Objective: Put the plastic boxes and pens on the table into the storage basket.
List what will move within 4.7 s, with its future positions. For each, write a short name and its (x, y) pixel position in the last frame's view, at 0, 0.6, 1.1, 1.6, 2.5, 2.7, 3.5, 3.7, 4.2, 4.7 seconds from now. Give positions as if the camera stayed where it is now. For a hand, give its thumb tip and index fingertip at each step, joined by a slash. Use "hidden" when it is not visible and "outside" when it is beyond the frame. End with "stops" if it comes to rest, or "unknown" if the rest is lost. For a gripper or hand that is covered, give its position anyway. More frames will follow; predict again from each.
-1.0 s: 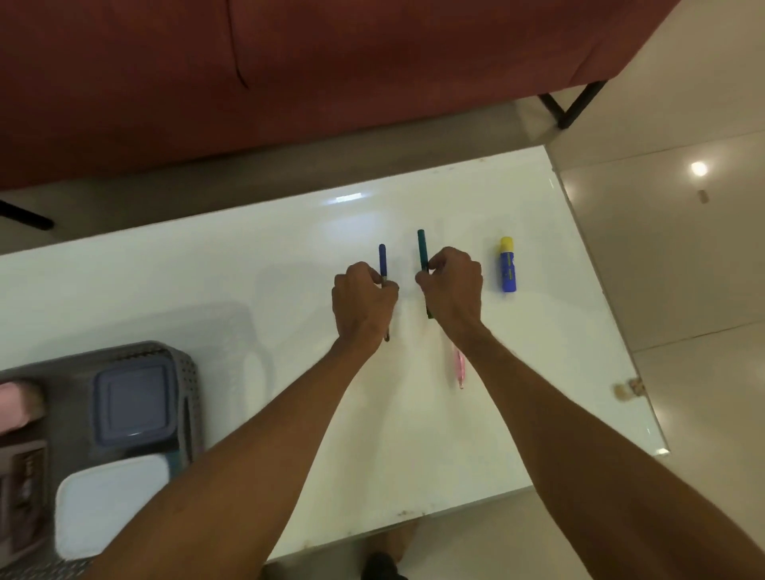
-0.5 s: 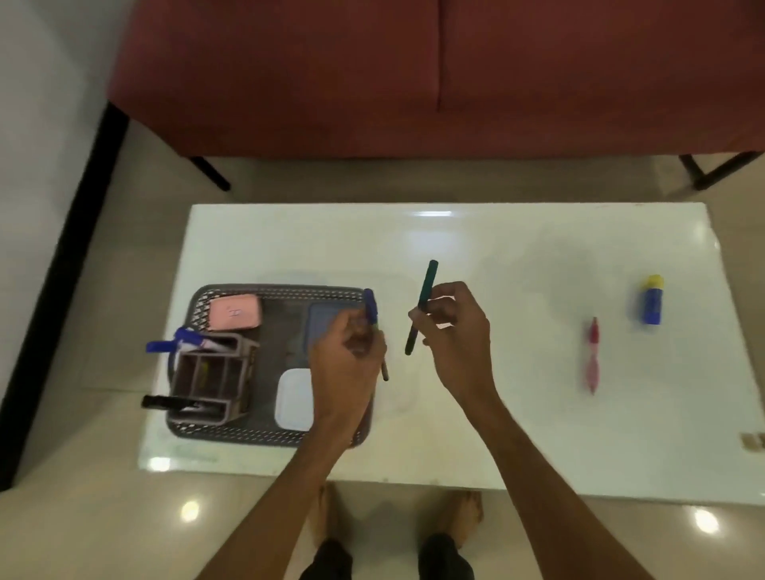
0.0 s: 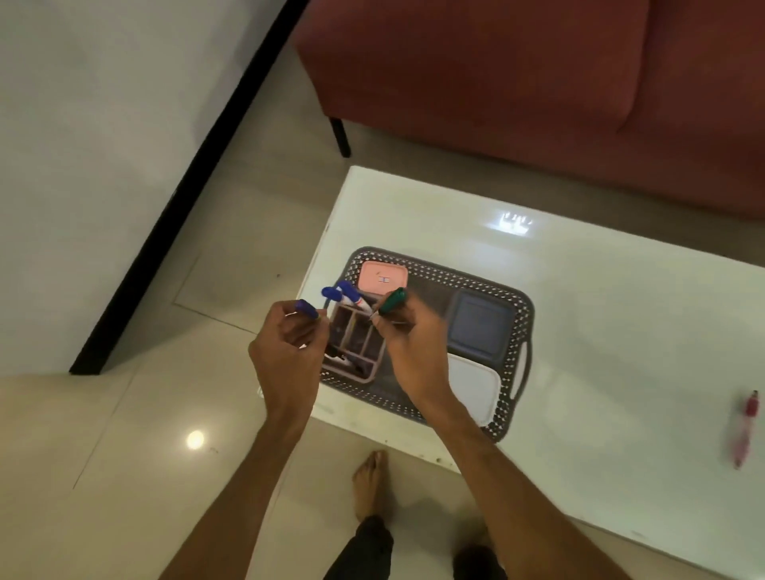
blue pen: (310, 311) (314, 328) (311, 333) stops
green pen: (390, 304) (338, 310) (319, 325) stops
pink pen: (746, 429) (746, 429) (746, 429) (746, 429) (746, 429) (747, 414) (524, 341) (397, 329) (352, 324) hidden
blue glue stick with yellow cap: outside outside outside outside outside outside (578, 332) (472, 329) (390, 332) (378, 340)
left hand: (327, 321)/(311, 309) (331, 328)/(317, 325) (329, 338)/(304, 319) (525, 371)/(515, 346) outside/(744, 406) (759, 419)/(735, 405) (533, 347)/(532, 338) (406, 333)/(392, 320) (359, 325)/(353, 318) (353, 328)/(344, 319)
right hand: (376, 317)/(379, 297) (338, 325)/(337, 306) (370, 334)/(367, 309) (573, 380)/(574, 363) outside outside (556, 358)/(572, 334) (452, 347)/(464, 331) (380, 340)/(381, 332) (368, 349)/(379, 327)

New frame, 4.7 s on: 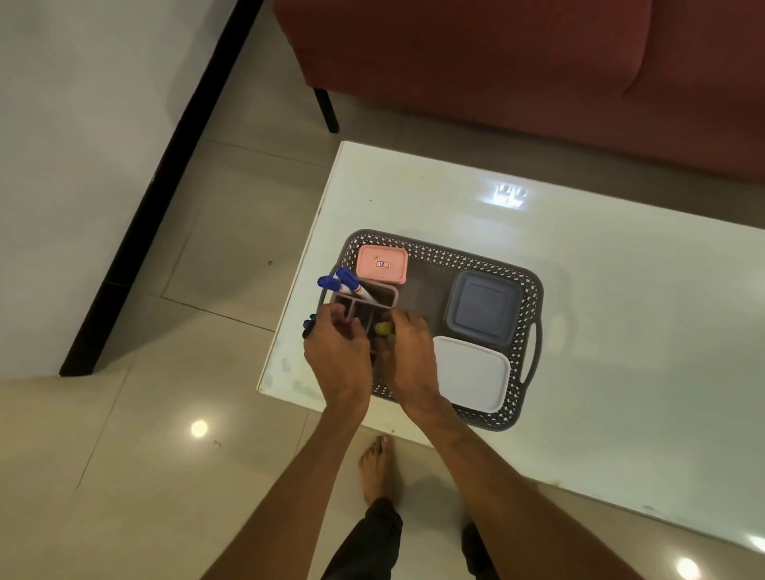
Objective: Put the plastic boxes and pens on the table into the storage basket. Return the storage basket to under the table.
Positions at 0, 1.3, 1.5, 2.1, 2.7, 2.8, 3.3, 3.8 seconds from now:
blue pen: (308, 324) (314, 326) (290, 342) (148, 559) (186, 576) (206, 551) (299, 423) hidden
green pen: (313, 317) (325, 319) (302, 333) (170, 537) (200, 562) (220, 539) (306, 418) hidden
pink pen: hidden (345, 341) (327, 356) (200, 567) outside (239, 560) hidden hidden
blue glue stick with yellow cap: (382, 329) (383, 331) (366, 343) (255, 548) (258, 575) (273, 552) (345, 429) (370, 355)
gray plastic storage basket: (430, 329) (424, 326) (413, 334) (328, 500) (315, 543) (325, 524) (376, 416) (389, 360)
left hand: (356, 318)/(346, 309) (325, 287)/(350, 299) (305, 298)/(335, 307) (173, 498)/(224, 486) outside/(253, 554) (234, 543)/(261, 520) (308, 403)/(323, 400) (331, 340)/(342, 332)
right hand: (373, 339)/(383, 315) (535, 344)/(530, 324) (534, 359)/(528, 335) (457, 579)/(457, 528) outside/(394, 579) outside/(402, 555) (432, 450)/(426, 439) (451, 380)/(441, 372)

